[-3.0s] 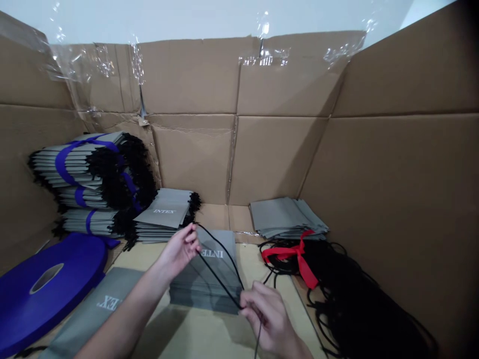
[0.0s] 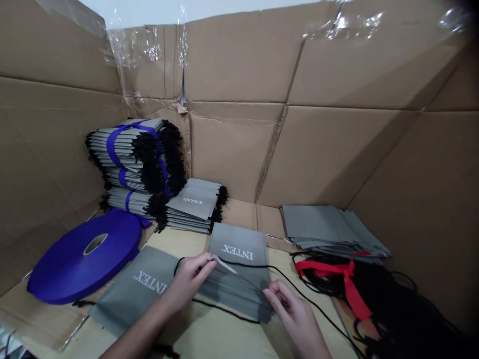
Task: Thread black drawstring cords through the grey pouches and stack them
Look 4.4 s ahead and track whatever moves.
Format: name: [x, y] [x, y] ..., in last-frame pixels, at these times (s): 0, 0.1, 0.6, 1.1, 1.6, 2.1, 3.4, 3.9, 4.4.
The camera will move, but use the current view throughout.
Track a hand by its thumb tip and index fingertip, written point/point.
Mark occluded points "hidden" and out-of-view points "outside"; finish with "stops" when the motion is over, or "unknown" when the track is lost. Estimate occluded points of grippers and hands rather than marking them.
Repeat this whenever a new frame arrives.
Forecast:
black drawstring cord: [201, 301] [201, 300] [201, 298] [193, 302] [185, 338] outside [253, 334] [251, 338] [250, 338]
thin metal threading tool: [239, 276] [239, 277] [240, 283] [232, 288] [211, 299] [230, 330] [285, 300] [283, 304] [282, 305]
left hand: [215, 262]/[221, 268] [215, 263]/[222, 267] [212, 265]/[213, 275] [212, 251]/[207, 262] [209, 256]/[203, 269] [222, 290]/[222, 289] [268, 295]/[272, 289] [267, 295]/[270, 292] [269, 295]/[263, 303]
right hand: [264, 289]/[270, 302] [265, 291]/[271, 304] [268, 296]/[273, 305] [263, 304]/[262, 315] [246, 307]/[252, 328] [208, 321]/[201, 310] [290, 304]/[289, 312] [288, 306]/[286, 312] [286, 308]/[284, 313]

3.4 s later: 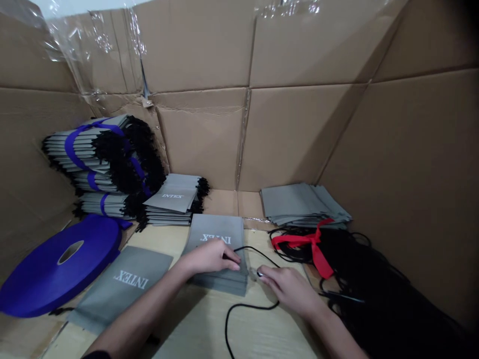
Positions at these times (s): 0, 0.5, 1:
left hand: [240, 271]/[245, 265] [239, 271]/[243, 268] [240, 270]/[235, 279]

